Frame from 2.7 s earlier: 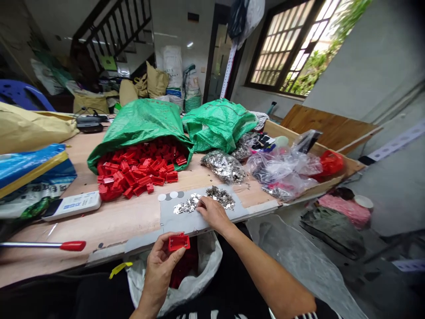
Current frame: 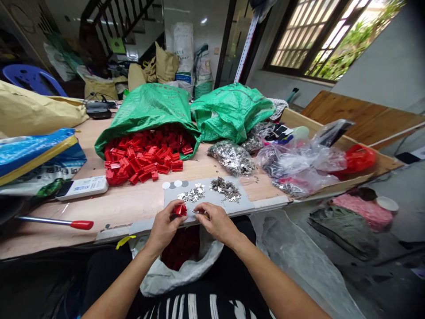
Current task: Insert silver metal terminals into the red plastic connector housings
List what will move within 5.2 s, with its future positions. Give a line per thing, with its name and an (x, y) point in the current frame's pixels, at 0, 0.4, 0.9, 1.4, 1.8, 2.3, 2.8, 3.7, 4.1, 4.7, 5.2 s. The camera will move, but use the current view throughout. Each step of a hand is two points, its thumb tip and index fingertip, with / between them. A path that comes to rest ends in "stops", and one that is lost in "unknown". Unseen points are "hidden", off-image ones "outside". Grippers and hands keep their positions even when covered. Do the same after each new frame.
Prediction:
red plastic connector housing: (180, 210) (182, 209) (182, 210) (181, 210) (174, 217) (181, 229) (185, 230) hidden hidden hidden hidden
red plastic connector housing: hidden hidden hidden hidden hidden hidden hidden hidden (154, 185) (172, 243) (174, 244)
small yellow-handled screwdriver: (201, 213) (197, 215) (193, 215) (190, 215) (201, 217) (194, 225) hidden hidden hidden (195, 241) (234, 200)
left hand: (186, 216)/(185, 203) (186, 216)/(187, 201) (186, 216)/(187, 204) (186, 216)/(187, 206) (182, 220)/(179, 210) (176, 221)/(182, 221) (182, 223)/(186, 224) (183, 246)/(182, 244) (176, 245)/(177, 242) (182, 246)/(176, 233) (183, 243)/(176, 232)
right hand: (198, 215)/(193, 212) (196, 216)/(191, 216) (196, 216)/(191, 216) (192, 215)/(189, 216) (202, 221)/(197, 218) (191, 234)/(183, 220) (195, 221)/(188, 227) (161, 183)/(153, 176) (151, 189)/(156, 186) (181, 243)/(180, 236) (234, 203)/(233, 201)

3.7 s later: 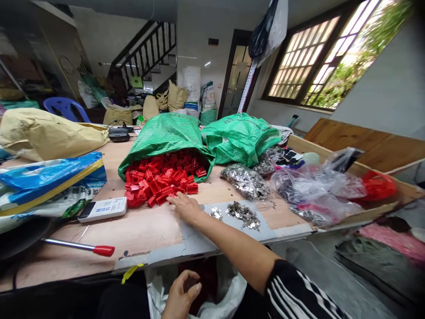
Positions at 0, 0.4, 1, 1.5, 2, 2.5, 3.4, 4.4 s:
red plastic connector housing: hidden (172, 209) (195, 279) (196, 279) (195, 277) (198, 275) (196, 274) (204, 263)
small yellow-handled screwdriver: hidden hidden (219, 277) (252, 228) (251, 228) (241, 236) (245, 232) (232, 254)
left hand: (201, 283)/(199, 280) (197, 281)/(195, 277) (206, 283)/(196, 266) (207, 279)/(196, 265) (205, 279)/(191, 259) (207, 278)/(192, 257) (204, 277)/(192, 255) (205, 261)/(201, 239)
right hand: (177, 207)/(169, 200) (169, 213)/(173, 211) (205, 279)/(202, 270) (253, 231)/(252, 230) (249, 230)/(246, 231) (240, 237)/(236, 236) (243, 234)/(240, 233) (225, 255)/(223, 256)

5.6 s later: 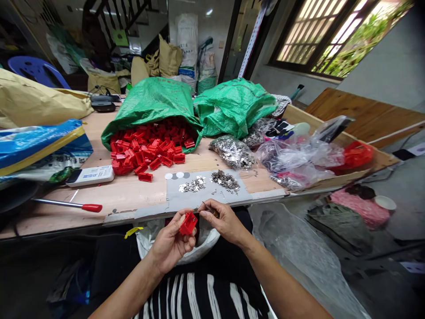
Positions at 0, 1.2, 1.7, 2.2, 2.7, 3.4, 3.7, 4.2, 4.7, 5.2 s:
red plastic connector housing: (188, 223) (187, 218) (190, 221) (188, 226) (170, 211) (170, 207) (174, 206) (179, 207) (179, 200) (180, 200)
small yellow-handled screwdriver: (208, 210) (203, 212) (206, 212) (203, 215) (184, 184) (189, 184) (192, 200) (195, 201) (198, 202) (197, 206)
left hand: (185, 218)/(189, 211) (193, 223)/(192, 212) (194, 229)/(193, 214) (191, 231)/(191, 220) (172, 213)/(168, 200) (171, 209)/(166, 194) (176, 209)/(171, 197) (180, 209)/(176, 195) (183, 206)/(182, 196) (184, 206)/(186, 194)
right hand: (200, 213)/(199, 215) (193, 217)/(198, 213) (196, 220)/(196, 210) (196, 227)/(194, 218) (182, 188)/(184, 187) (185, 188)/(185, 188) (184, 205)/(185, 205) (187, 203)/(191, 204) (196, 205)/(190, 202) (195, 208)/(191, 206)

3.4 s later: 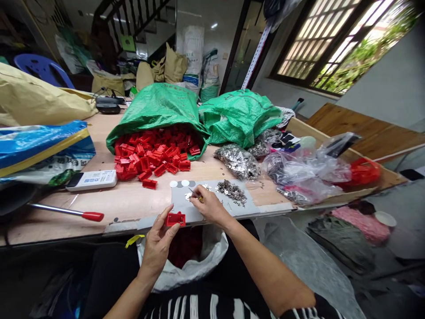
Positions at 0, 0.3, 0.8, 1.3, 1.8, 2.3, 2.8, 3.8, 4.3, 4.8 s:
red plastic connector housing: (176, 220) (181, 220) (186, 221) (185, 213) (186, 212) (187, 212) (183, 216) (190, 232) (195, 243) hidden
small yellow-handled screwdriver: (196, 195) (200, 213) (204, 215) (205, 215) (203, 219) (196, 220) (204, 217) (200, 228) (209, 219) (226, 203)
left hand: (177, 223)/(172, 206) (184, 224)/(178, 210) (187, 224)/(183, 208) (190, 219)/(188, 209) (189, 219)/(192, 206) (189, 219)/(193, 208) (190, 222)/(188, 212) (184, 224)/(189, 223) (193, 237)/(190, 243) (192, 245)/(193, 239)
right hand: (192, 200)/(191, 199) (192, 219)/(193, 219) (196, 218)/(199, 218) (203, 218)/(197, 215) (201, 222)/(197, 219) (199, 220)/(194, 221) (204, 222)/(198, 218) (198, 234)/(191, 226) (210, 220)/(206, 222) (223, 206)/(223, 205)

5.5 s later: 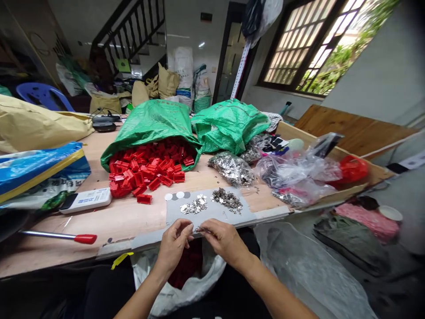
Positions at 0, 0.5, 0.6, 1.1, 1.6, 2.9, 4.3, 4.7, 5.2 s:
red plastic connector housing: (144, 199) (144, 199) (144, 199) (144, 199) (144, 199) (151, 200) (184, 235) (188, 239) (188, 244)
small yellow-handled screwdriver: (203, 230) (203, 241) (203, 240) (208, 239) (211, 241) (219, 238) (215, 231) (211, 239) (210, 243)
left hand: (192, 224)/(192, 226) (196, 236)/(196, 242) (197, 237)/(197, 242) (198, 240)/(197, 247) (198, 240)/(196, 247) (153, 201)/(156, 197) (180, 236)/(181, 219) (191, 247)/(187, 231) (190, 250)/(189, 234)
right hand: (204, 231)/(199, 231) (201, 243)/(195, 240) (202, 243)/(196, 241) (204, 242)/(202, 241) (204, 244)/(201, 242) (211, 237)/(210, 240) (202, 230)/(202, 229) (203, 239)/(200, 240) (200, 242)/(194, 244)

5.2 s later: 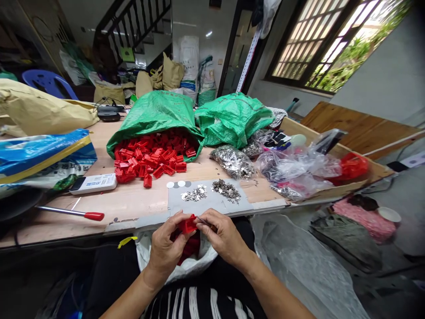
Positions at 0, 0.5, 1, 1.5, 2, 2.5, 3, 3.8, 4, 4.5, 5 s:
red plastic connector housing: (188, 226) (192, 227) (195, 235) (193, 230) (192, 235) (174, 217) (169, 212) (181, 207) (184, 207) (189, 214) (181, 209)
small yellow-handled screwdriver: (209, 225) (214, 221) (210, 228) (206, 223) (206, 227) (189, 195) (192, 187) (200, 213) (200, 214) (205, 214) (201, 215)
left hand: (190, 230)/(190, 217) (191, 232)/(191, 218) (195, 240)/(197, 227) (193, 238)/(191, 225) (192, 243)/(190, 229) (177, 222)/(171, 214) (169, 216)/(168, 205) (183, 209)/(181, 196) (185, 210)/(184, 197) (190, 218)/(188, 204) (185, 216)/(186, 204)
right hand: (200, 223)/(194, 225) (202, 222)/(204, 224) (199, 232)/(205, 230) (198, 229)/(198, 226) (199, 236)/(197, 230) (188, 197)/(187, 197) (190, 193)/(189, 192) (193, 216)/(189, 216) (193, 219)/(190, 219) (193, 220)/(199, 217) (197, 217)/(192, 213)

